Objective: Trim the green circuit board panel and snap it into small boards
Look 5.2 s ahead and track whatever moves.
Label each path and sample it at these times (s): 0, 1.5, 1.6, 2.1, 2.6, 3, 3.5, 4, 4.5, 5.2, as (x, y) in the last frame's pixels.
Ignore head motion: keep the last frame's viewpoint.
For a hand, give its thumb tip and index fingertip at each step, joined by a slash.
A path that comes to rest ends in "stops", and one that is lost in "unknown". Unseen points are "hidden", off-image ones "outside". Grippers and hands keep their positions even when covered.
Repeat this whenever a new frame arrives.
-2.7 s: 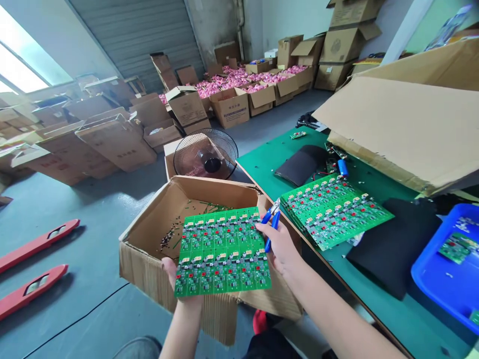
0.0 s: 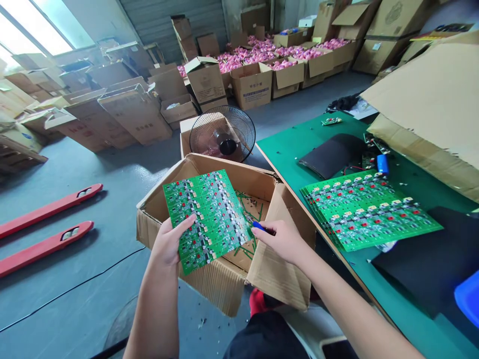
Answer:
green circuit board panel: (207, 220) (205, 216) (206, 216) (208, 218) (211, 221) (213, 223) (214, 219) (210, 221) (200, 221) (213, 230)
blue-handled cutters: (260, 227) (252, 222) (254, 222) (270, 229) (266, 227) (259, 218) (254, 218) (255, 219) (260, 218) (263, 214)
left hand: (198, 219)/(194, 212) (205, 217)/(200, 216) (205, 218)/(200, 217) (197, 217)/(195, 210) (200, 221)/(199, 213) (204, 222)/(202, 217) (212, 222)/(208, 226) (209, 221)/(204, 224) (195, 221)/(191, 219) (201, 230)/(202, 225)
right hand: (252, 230)/(254, 237) (247, 226)/(254, 230) (248, 226)/(254, 232) (261, 223)/(260, 237) (255, 223)/(259, 236) (253, 223)/(258, 233) (246, 220)/(253, 226) (247, 225)/(260, 236) (257, 220)/(266, 222) (255, 211)/(253, 220)

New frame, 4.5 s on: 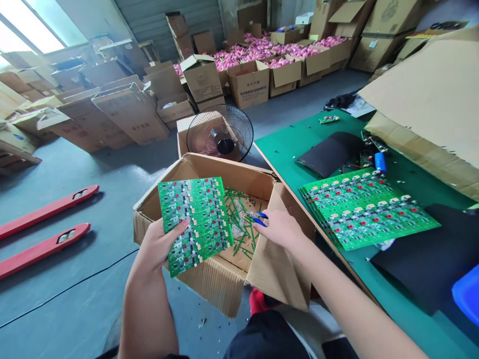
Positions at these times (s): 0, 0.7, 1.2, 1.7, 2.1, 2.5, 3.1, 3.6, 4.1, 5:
green circuit board panel: (196, 223) (209, 233) (210, 233) (194, 222) (185, 215) (184, 215) (190, 215) (188, 215) (180, 208) hidden
blue-handled cutters: (257, 218) (261, 215) (261, 217) (257, 211) (254, 227) (256, 228) (260, 231) (260, 230) (257, 220) (456, 200)
left hand: (190, 224)/(187, 222) (197, 233)/(198, 227) (196, 233)/(198, 225) (191, 225)/(188, 222) (178, 219)/(174, 209) (176, 218)/(172, 207) (179, 219)/(177, 208) (179, 218)/(175, 208) (179, 218)/(173, 211) unknown
right hand: (255, 221)/(264, 222) (252, 212)/(251, 221) (252, 210)/(255, 226) (254, 214)/(261, 211) (246, 235)/(242, 237) (248, 236)/(244, 236) (252, 237)/(244, 236) (254, 238)/(253, 245) (249, 226)/(255, 233) (460, 208)/outside

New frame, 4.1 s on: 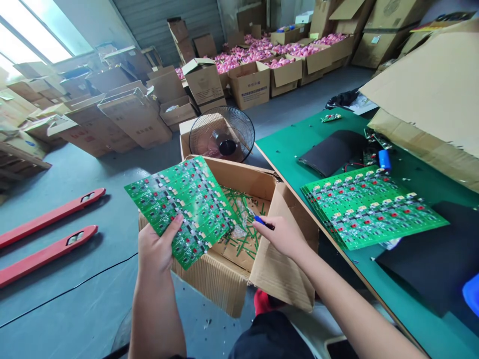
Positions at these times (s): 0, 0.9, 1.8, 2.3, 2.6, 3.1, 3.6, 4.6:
blue-handled cutters: (259, 219) (469, 196) outside outside stops
right hand: (251, 226)/(258, 233) (464, 204)/outside unknown

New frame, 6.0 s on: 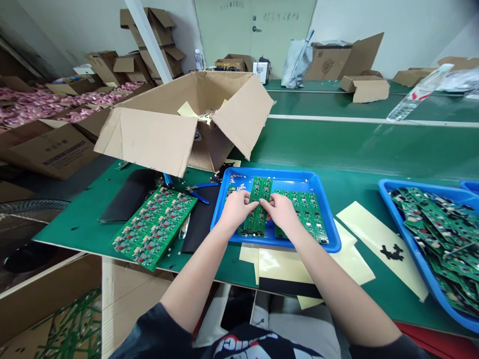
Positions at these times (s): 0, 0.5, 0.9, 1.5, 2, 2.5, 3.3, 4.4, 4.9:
green circuit board section: (257, 204) (260, 192) (259, 204) (253, 204) (239, 199) (252, 196) (243, 198) (262, 183) (255, 187)
left hand: (258, 204)/(248, 205) (259, 202)/(253, 196) (256, 211)/(253, 211) (253, 207)/(244, 211) (243, 194)/(240, 197) (252, 203)/(246, 206) (243, 207)/(233, 209) (260, 185)/(254, 186) (253, 188)/(247, 190)
right hand: (259, 201)/(269, 207) (262, 194)/(264, 198) (266, 201)/(265, 185) (259, 200)/(264, 191) (261, 193)/(266, 181) (252, 200)/(259, 198) (251, 201)/(255, 195) (263, 184)/(266, 189) (255, 185)/(262, 193)

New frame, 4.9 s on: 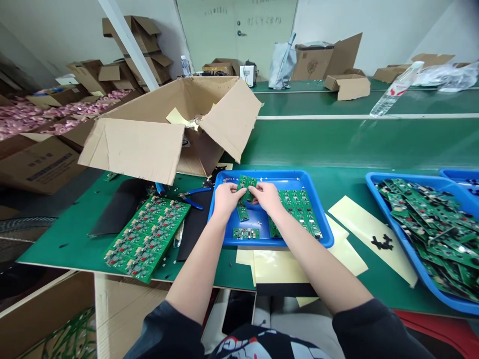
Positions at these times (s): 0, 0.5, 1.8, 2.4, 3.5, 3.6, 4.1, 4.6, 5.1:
green circuit board panel: (295, 213) (295, 213) (269, 200) (271, 201) (272, 201) (290, 197) (295, 207) stops
green circuit board section: (247, 189) (237, 186) (229, 194) (229, 194) (229, 194) hidden hidden hidden hidden
green circuit board strip: hidden hidden hidden hidden hidden (243, 192) (218, 199) (212, 206) (206, 211)
left hand: (245, 191)/(241, 193) (237, 190)/(226, 193) (264, 204)/(251, 194) (264, 206)/(258, 199) (257, 203)/(250, 194) (247, 198)/(241, 189) (226, 200)/(218, 191) (217, 207)/(211, 197) (211, 212)/(207, 202)
right hand: (248, 188)/(255, 195) (248, 186)/(255, 186) (276, 200)/(276, 192) (277, 201)/(278, 194) (281, 205)/(288, 200) (287, 202)/(295, 198) (293, 207)/(297, 200) (290, 208)/(298, 198) (237, 223)/(243, 210)

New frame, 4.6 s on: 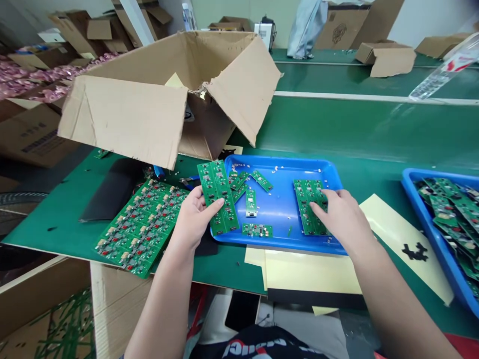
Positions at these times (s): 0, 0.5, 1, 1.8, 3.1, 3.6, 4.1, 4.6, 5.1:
green circuit board strip: (219, 197) (212, 203) (214, 204) (236, 209) (227, 214) (255, 203) (257, 199) (262, 203) (258, 191)
small green circuit board: (251, 201) (250, 201) (265, 196) (273, 198) (268, 206) hidden hidden hidden hidden
left hand: (226, 200)/(218, 186) (218, 206)/(213, 191) (220, 207)/(216, 192) (239, 207)/(236, 194) (227, 222)/(230, 205) (258, 206)/(253, 201) (263, 203)/(244, 207) (256, 201)/(242, 185) (248, 185)/(240, 181)
right hand: (309, 203)/(318, 192) (246, 217)/(253, 201) (278, 201)/(275, 197) (285, 209)/(279, 204) (276, 210)/(278, 209) (256, 206)/(263, 214) (260, 196)/(268, 205) (259, 201)/(274, 208) (268, 197)/(269, 198)

